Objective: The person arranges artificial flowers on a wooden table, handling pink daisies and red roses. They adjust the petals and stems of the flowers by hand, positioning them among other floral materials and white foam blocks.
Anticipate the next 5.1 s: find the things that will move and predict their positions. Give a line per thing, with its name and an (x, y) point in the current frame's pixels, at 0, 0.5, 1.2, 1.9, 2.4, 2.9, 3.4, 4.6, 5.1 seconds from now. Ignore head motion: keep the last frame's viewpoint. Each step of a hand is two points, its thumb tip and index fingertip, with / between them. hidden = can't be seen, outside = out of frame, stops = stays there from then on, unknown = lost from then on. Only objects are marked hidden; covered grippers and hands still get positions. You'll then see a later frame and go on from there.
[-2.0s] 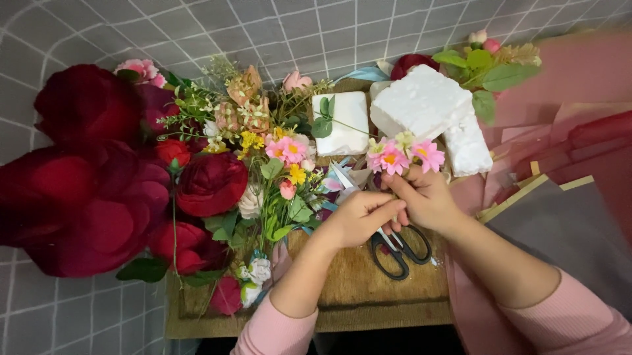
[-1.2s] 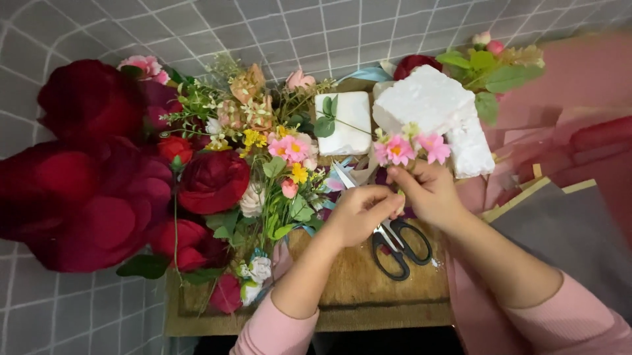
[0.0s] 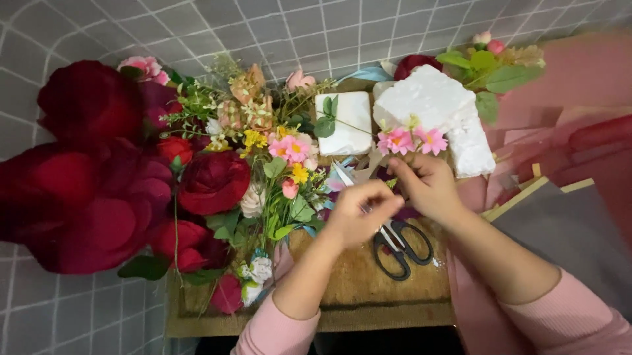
pink artificial daisy sprig: (406, 149) (406, 151) (406, 152) (403, 156) (405, 151) (399, 155) (400, 155) (404, 149) (382, 142)
left hand: (403, 201)/(400, 209) (399, 192)/(395, 188) (392, 183)/(392, 181) (388, 180)/(388, 178) (398, 188)/(399, 194) (407, 202)/(401, 215) (395, 210)/(393, 222) (387, 179)/(390, 180) (390, 177)/(385, 172)
right hand: (392, 157)/(393, 175) (390, 161)/(394, 182) (393, 161)/(399, 186) (393, 167)/(399, 191) (388, 161)/(389, 180) (384, 171)/(393, 188) (385, 170)/(394, 186) (394, 167)/(389, 171) (402, 160)/(392, 167)

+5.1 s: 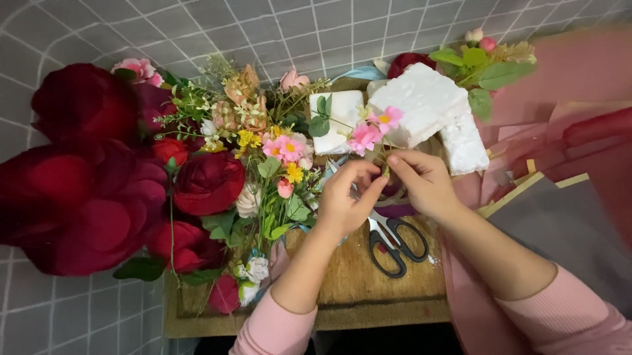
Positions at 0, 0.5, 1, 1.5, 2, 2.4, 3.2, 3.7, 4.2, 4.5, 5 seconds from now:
pink artificial daisy sprig: (376, 141) (371, 144) (365, 147) (364, 148) (369, 150) (368, 150) (367, 153) (375, 146) (383, 140) stops
left hand: (384, 176)/(380, 171) (383, 176)/(390, 166) (378, 171)/(381, 166) (370, 169)/(375, 169) (368, 170)/(374, 178) (369, 170)/(374, 175) (380, 174)/(377, 188) (383, 188)/(386, 177) (381, 177)/(383, 186) (385, 181)/(389, 170) (378, 176)/(383, 167)
right hand: (397, 158)/(387, 166) (392, 160)/(381, 169) (383, 166)/(372, 169) (380, 171)/(368, 174) (372, 176)/(367, 189) (374, 174)/(370, 190) (373, 178)/(365, 187) (381, 167)/(374, 177) (388, 160)/(383, 174) (383, 163)/(377, 175) (389, 161)/(384, 178)

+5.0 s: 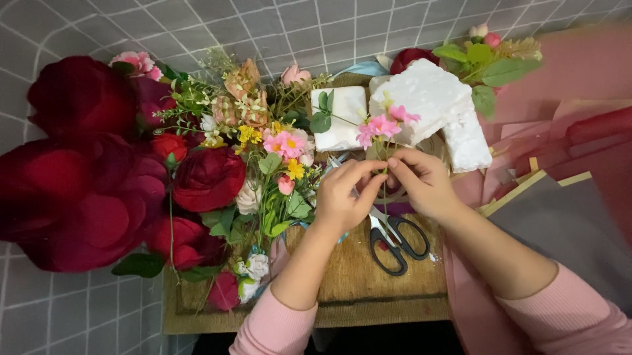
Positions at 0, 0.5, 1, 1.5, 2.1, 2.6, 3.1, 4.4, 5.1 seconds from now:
pink artificial daisy sprig: (383, 136) (375, 141) (371, 147) stops
left hand: (381, 174)/(386, 164) (383, 176)/(394, 174) (388, 180)/(390, 179) (390, 184)/(386, 175) (383, 178)/(385, 172) (383, 172)/(385, 173) (377, 167)/(383, 179) (385, 174)/(382, 178) (385, 178)/(384, 176)
right hand: (391, 158)/(386, 175) (395, 162)/(388, 177) (386, 166)/(380, 177) (389, 162)/(382, 176) (386, 162)/(381, 178) (386, 166)/(379, 178) (377, 175)/(380, 193) (381, 169)/(380, 187) (385, 168)/(380, 180)

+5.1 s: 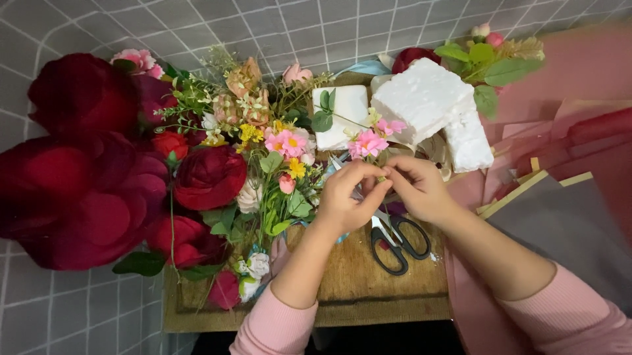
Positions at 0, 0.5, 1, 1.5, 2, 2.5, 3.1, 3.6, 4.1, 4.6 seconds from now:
pink artificial daisy sprig: (373, 147) (402, 144) (403, 145) (399, 147) (398, 146) (389, 140) (380, 140) (387, 150) (395, 154) (392, 152)
left hand: (386, 177)/(385, 175) (389, 181)/(382, 182) (374, 171)/(377, 186) (355, 166)/(366, 178) (357, 170)/(366, 162) (387, 173)/(387, 167) (386, 170)/(379, 156) (380, 173)/(378, 164) (389, 179)/(385, 176) (380, 172)/(379, 170)
right hand: (386, 167)/(381, 179) (400, 162)/(396, 168) (395, 164)/(394, 173) (389, 172)/(396, 179) (394, 169)/(398, 176) (388, 166)/(392, 165) (387, 164)/(386, 166) (388, 165)/(385, 173) (396, 153)/(400, 156) (397, 156)/(399, 159)

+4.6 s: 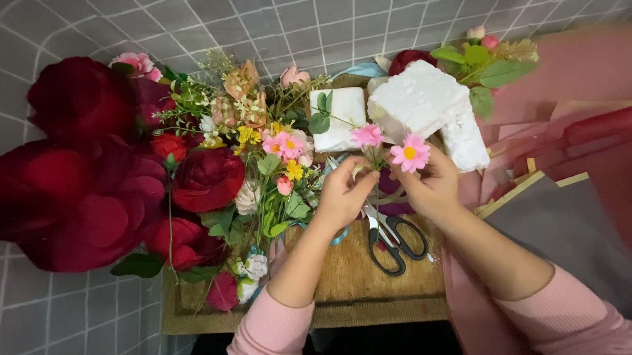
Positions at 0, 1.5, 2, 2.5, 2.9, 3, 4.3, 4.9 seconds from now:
pink artificial daisy sprig: (388, 153) (385, 165) (375, 159) (378, 158) (373, 160) (374, 158) (378, 162) (370, 165)
left hand: (377, 173)/(376, 171) (385, 182)/(382, 179) (376, 170)/(370, 164) (374, 167)/(369, 162) (371, 171)/(367, 163) (372, 171)/(366, 163) (354, 158)/(345, 147) (382, 173)/(372, 173)
right hand: (393, 157)/(395, 160) (383, 167)/(386, 159) (381, 177)/(382, 170) (383, 172)/(384, 165) (388, 183)/(382, 167) (383, 172)/(384, 166) (406, 153)/(407, 179) (390, 160)/(387, 183)

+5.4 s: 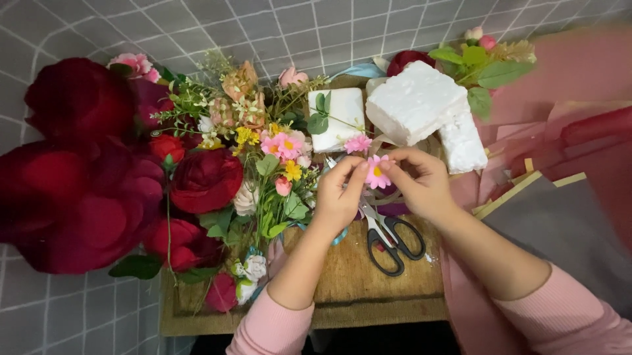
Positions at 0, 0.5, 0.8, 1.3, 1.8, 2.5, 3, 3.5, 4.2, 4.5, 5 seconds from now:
pink artificial daisy sprig: (369, 162) (369, 163) (370, 164) (371, 168) (362, 164) (360, 167) (366, 170) (354, 169) stops
gray wrapping sheet with gold edge: (559, 228) (559, 228) (559, 228) (559, 228) (593, 305) (563, 243) (551, 209) (538, 239) stops
left hand: (366, 163)/(374, 172) (368, 163)/(373, 176) (369, 165)/(374, 173) (361, 172)/(363, 173) (351, 170)/(352, 174) (350, 179)/(350, 179) (355, 175)/(354, 179) (347, 174)/(346, 172) (353, 169)/(355, 169) (362, 172)/(366, 174) (350, 165)/(360, 182)
right hand: (380, 161)/(381, 160) (381, 164)/(377, 166) (382, 161)/(377, 167) (469, 161)/(464, 160) (560, 244)/(596, 188) (530, 175)/(552, 134) (525, 141)/(557, 99) (427, 203)/(409, 163) (356, 164)/(356, 161) (356, 165)/(358, 164) (368, 157)/(359, 170)

